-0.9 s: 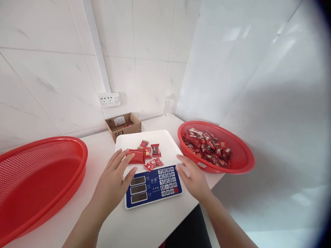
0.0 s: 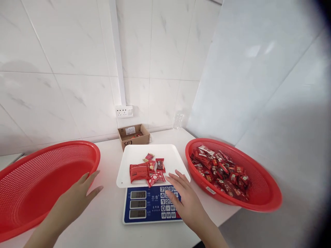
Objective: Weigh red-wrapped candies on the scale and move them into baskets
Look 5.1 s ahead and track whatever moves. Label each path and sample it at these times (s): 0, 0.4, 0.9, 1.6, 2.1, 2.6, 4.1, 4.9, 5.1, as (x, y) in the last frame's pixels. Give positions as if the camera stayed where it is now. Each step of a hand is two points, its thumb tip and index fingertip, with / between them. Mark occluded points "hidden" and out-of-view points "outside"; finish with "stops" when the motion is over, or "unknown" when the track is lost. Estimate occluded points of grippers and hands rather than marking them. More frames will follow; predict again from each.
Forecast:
large plain red candy packet: (139, 172) (139, 171) (110, 161) (81, 172) stops
red packet with white spots: (156, 178) (152, 179) (152, 175) (92, 165) (92, 172) stops
left hand: (97, 183)/(98, 170) (136, 175)/(136, 165) (114, 161)/(110, 157) (99, 187)/(105, 176) (103, 187)/(112, 180) (104, 188)/(112, 176) unknown
right hand: (167, 190)/(163, 177) (158, 183)/(151, 176) (157, 179)/(151, 173) (106, 158)/(105, 148) (148, 172)/(147, 169) (133, 161)/(134, 149) (167, 155)/(166, 141) (193, 164)/(193, 170) (199, 168)/(197, 170)

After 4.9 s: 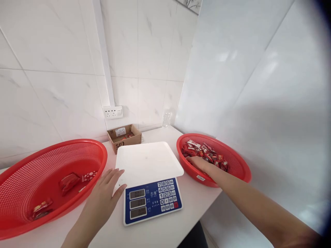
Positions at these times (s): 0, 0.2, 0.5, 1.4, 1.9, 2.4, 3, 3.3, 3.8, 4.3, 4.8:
small red candy with gold emblem: hidden hidden (185, 144) (138, 173) stops
red floral candy packet: hidden hidden (187, 144) (148, 165) stops
dark red packet with white label: hidden hidden hidden hidden hidden hidden hidden hidden (199, 145) (148, 166) (143, 172)
pink and red candy packet: hidden hidden hidden hidden hidden hidden hidden hidden hidden (140, 201) (133, 205)
left hand: (124, 183)/(123, 172) (125, 184)/(125, 173) (128, 185)/(128, 174) (122, 183)/(122, 172) (124, 183)/(124, 173) (124, 183)/(124, 173) (126, 185)/(125, 174) (127, 185)/(127, 175) (129, 187)/(130, 174) unknown
right hand: (185, 158)/(185, 163) (190, 161)/(189, 163) (181, 148)/(178, 145) (170, 163)/(158, 156) unknown

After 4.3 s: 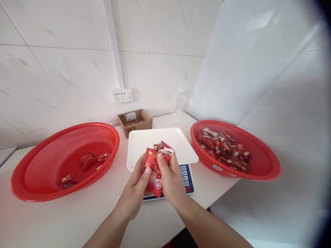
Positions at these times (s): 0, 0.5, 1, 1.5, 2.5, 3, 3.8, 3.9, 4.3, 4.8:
dark red packet with white label: (165, 151) (160, 158) (178, 148) (164, 152) (161, 159) stops
orange-red packet with gold print: (152, 158) (153, 160) (139, 153) (127, 148) (153, 146) (147, 148) stops
pink and red candy packet: (155, 185) (147, 188) (135, 176) (124, 171) (136, 171) (134, 168) (151, 170) (151, 170) (151, 171) (172, 149)
right hand: (158, 153)/(157, 149) (153, 162)/(151, 151) (174, 150)/(170, 143) (167, 155)/(161, 155) (157, 144)/(157, 143) (158, 150)/(148, 152) (154, 168)/(153, 167) (154, 170)/(155, 168) (163, 163)/(157, 158) (176, 148)/(175, 140)

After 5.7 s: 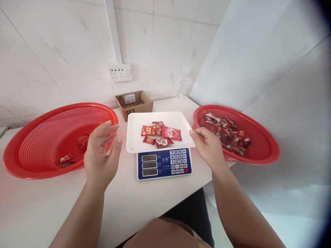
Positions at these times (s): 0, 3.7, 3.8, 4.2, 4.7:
small red candy with gold emblem: (149, 141) (149, 141) (149, 141) (151, 141) (109, 123)
right hand: (190, 131)/(191, 138) (194, 162)/(197, 172) (195, 159)/(196, 170) (196, 157)/(196, 168) (201, 157)/(199, 167)

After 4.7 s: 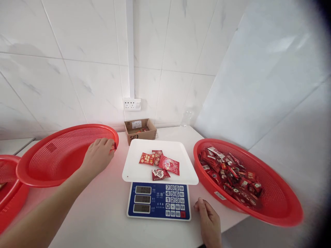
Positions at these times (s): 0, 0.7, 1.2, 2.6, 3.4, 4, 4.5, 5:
small red candy with gold emblem: (114, 146) (70, 164) (70, 164) (70, 164) (70, 164) (70, 164) hidden hidden
red floral candy packet: (157, 156) (157, 156) (157, 156) (143, 147) (98, 161) stops
dark red packet with white label: (160, 174) (160, 174) (159, 173) (100, 145) stops
orange-red packet with gold print: (147, 159) (125, 142) (85, 155) stops
pink and red candy packet: (169, 165) (169, 165) (169, 165) (169, 165) (164, 156) (80, 164) stops
left hand: (114, 149)/(116, 147) (121, 147)/(123, 144) (165, 178)/(163, 172) (134, 148)/(142, 145) (117, 174)/(119, 167) (121, 180)/(123, 167) stops
right hand: (199, 199)/(198, 212) (200, 199)/(198, 212) (200, 200)/(198, 213) (201, 200)/(198, 213) (167, 163)/(163, 159) (167, 145)/(166, 132) (216, 187)/(208, 164) unknown

